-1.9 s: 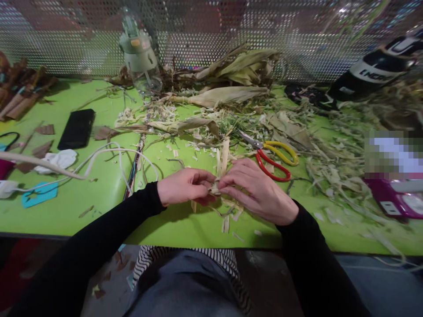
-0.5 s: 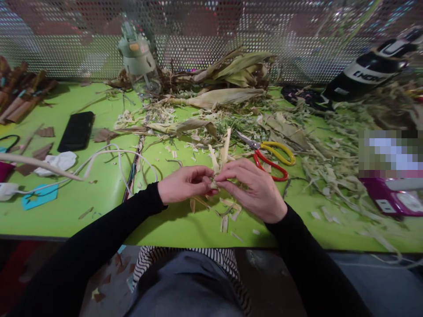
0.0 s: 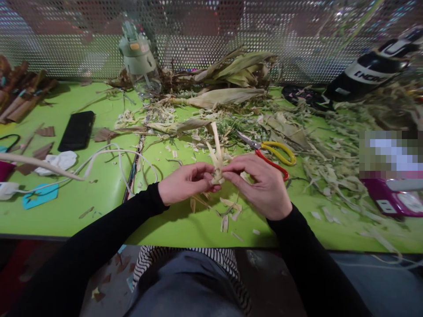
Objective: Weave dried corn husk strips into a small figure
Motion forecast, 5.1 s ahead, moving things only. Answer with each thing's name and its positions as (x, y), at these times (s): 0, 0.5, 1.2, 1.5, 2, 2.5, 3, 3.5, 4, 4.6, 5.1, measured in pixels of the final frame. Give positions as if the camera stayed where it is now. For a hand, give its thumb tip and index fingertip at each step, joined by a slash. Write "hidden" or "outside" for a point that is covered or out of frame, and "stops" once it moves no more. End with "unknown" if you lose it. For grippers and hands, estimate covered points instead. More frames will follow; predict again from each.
woven corn husk strip figure: (217, 177) (215, 176) (216, 177) (218, 180) (215, 175) (219, 190) (211, 189) (205, 161) (211, 163) (209, 167) (215, 167)
left hand: (214, 185)/(215, 175) (218, 184)/(218, 176) (212, 178)/(218, 179) (225, 191)/(224, 187) (224, 183)/(217, 185) (226, 190)/(224, 202) (223, 191)/(212, 209) (203, 155)/(216, 157) (215, 174)/(215, 160) (215, 165)/(209, 166) (216, 166)/(215, 178)
right hand: (222, 174)/(221, 175) (221, 174)/(221, 174) (228, 168)/(222, 166) (220, 173)/(221, 175) (222, 172)/(223, 170) (234, 159)/(217, 164) (189, 172)/(192, 176) (211, 162)/(217, 166) (213, 168)/(214, 172) (212, 171)/(215, 182) (219, 161)/(222, 166)

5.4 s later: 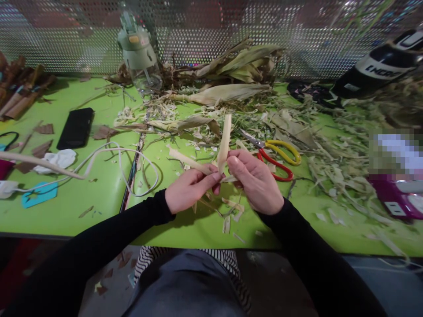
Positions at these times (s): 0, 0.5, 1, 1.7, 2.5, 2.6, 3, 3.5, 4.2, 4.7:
woven corn husk strip figure: (219, 173) (224, 185) (214, 168) (210, 162) (210, 167) (209, 166) (221, 176) (225, 180) (214, 168) (213, 167)
left hand: (224, 174)/(217, 192) (238, 197)/(225, 212) (213, 162)/(210, 186) (218, 163)/(220, 159) (216, 173)/(215, 172) (216, 173)/(215, 172) (221, 176)/(223, 195) (228, 185)/(227, 196) (218, 174)/(216, 167) (214, 177)/(215, 175)
right hand: (224, 160)/(220, 166) (208, 172)/(212, 175) (218, 170)/(218, 164) (208, 181)/(214, 194) (225, 167)/(227, 184) (226, 166)/(230, 184) (223, 165)/(222, 174) (223, 162)/(223, 171) (219, 167)/(218, 165) (219, 162)/(219, 169)

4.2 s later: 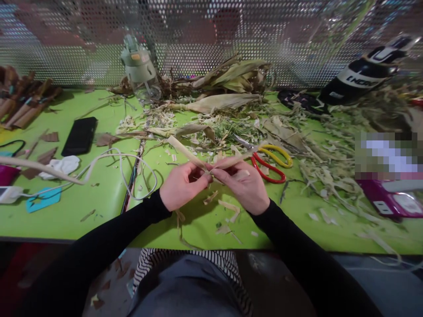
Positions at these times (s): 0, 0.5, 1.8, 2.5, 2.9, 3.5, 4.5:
woven corn husk strip figure: (209, 171) (208, 170) (203, 158) (210, 166) (210, 166) (209, 166) (211, 170)
left hand: (213, 176)/(211, 170) (210, 179)/(211, 178) (207, 162)/(206, 158) (211, 168)/(214, 176) (211, 164)/(211, 173) (211, 165)/(211, 164) (211, 173)/(211, 172)
right hand: (214, 169)/(213, 168) (213, 165)/(214, 172) (212, 169)/(210, 163) (217, 167)/(214, 165) (216, 170)/(212, 166) (211, 184)/(197, 182) (221, 175)/(221, 181)

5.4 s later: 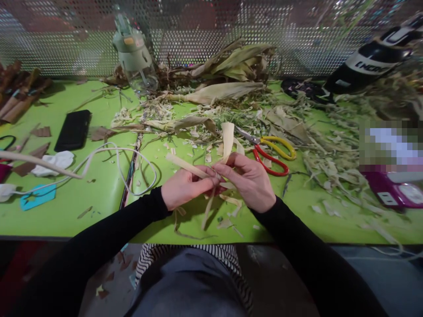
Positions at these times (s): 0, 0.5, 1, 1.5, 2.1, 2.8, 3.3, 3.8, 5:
woven corn husk strip figure: (217, 177) (214, 167) (210, 163) (210, 163) (202, 158) (212, 165) (204, 166) (206, 167) (214, 171)
left hand: (222, 180)/(218, 182) (216, 166)/(216, 167) (212, 167)/(211, 165) (214, 169)/(213, 168) (205, 163)/(203, 162) (216, 172)/(208, 184) (206, 172)/(200, 180) unknown
right hand: (216, 165)/(218, 172) (227, 155)/(222, 162) (217, 164)/(222, 164) (212, 173)/(207, 167) (211, 171)/(211, 172) (215, 163)/(213, 160) (213, 170)/(208, 165) (214, 170)/(207, 167) (224, 162)/(224, 162)

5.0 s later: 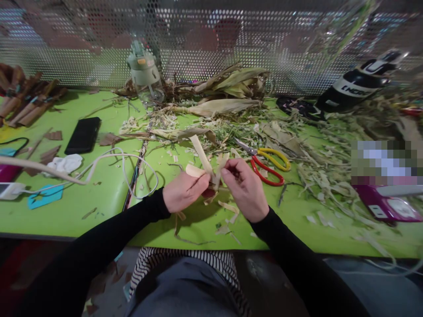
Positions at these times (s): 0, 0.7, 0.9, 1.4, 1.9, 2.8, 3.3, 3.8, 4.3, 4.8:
woven corn husk strip figure: (213, 178) (216, 183) (216, 180) (211, 186) (212, 188) (213, 182) (214, 181) (217, 182) (218, 182) (215, 179)
left hand: (210, 175)/(208, 191) (216, 184)/(212, 196) (215, 178)/(216, 194) (216, 190)/(221, 187) (213, 196)/(218, 192) (216, 188)/(215, 189) (214, 187)/(213, 186) (215, 187)/(213, 184) (217, 187)/(215, 184) (213, 178)/(215, 180)
right hand: (223, 171)/(222, 170) (222, 173)/(213, 167) (225, 176)/(213, 167) (218, 183)/(217, 183) (217, 190)/(220, 194) (218, 184)/(218, 187) (219, 184)/(216, 179) (220, 184)/(218, 179) (221, 183)/(218, 182) (224, 174)/(224, 179)

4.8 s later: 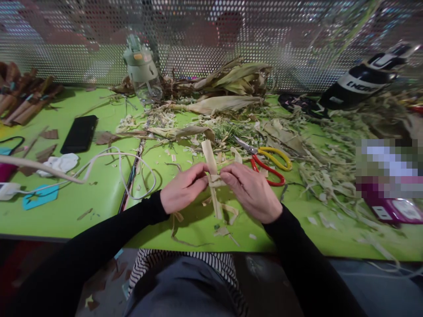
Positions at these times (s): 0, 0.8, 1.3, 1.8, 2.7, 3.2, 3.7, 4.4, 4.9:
woven corn husk strip figure: (213, 179) (223, 180) (215, 186) (218, 200) (202, 173) (207, 177) (212, 180) (203, 159) (207, 168)
left hand: (211, 178)/(214, 180) (216, 185)/(217, 186) (218, 195)/(219, 189) (227, 203)/(226, 212) (209, 174)/(206, 175) (217, 187)/(216, 189) (219, 187)/(213, 198) (201, 159)/(207, 151) (210, 166)/(211, 164)
right hand: (223, 174)/(223, 179) (226, 167)/(227, 176) (221, 169)/(220, 169) (223, 167)/(224, 167) (214, 191)/(215, 201) (219, 176)/(211, 177) (211, 175)/(213, 182) (201, 174)/(208, 182) (198, 189)/(211, 200)

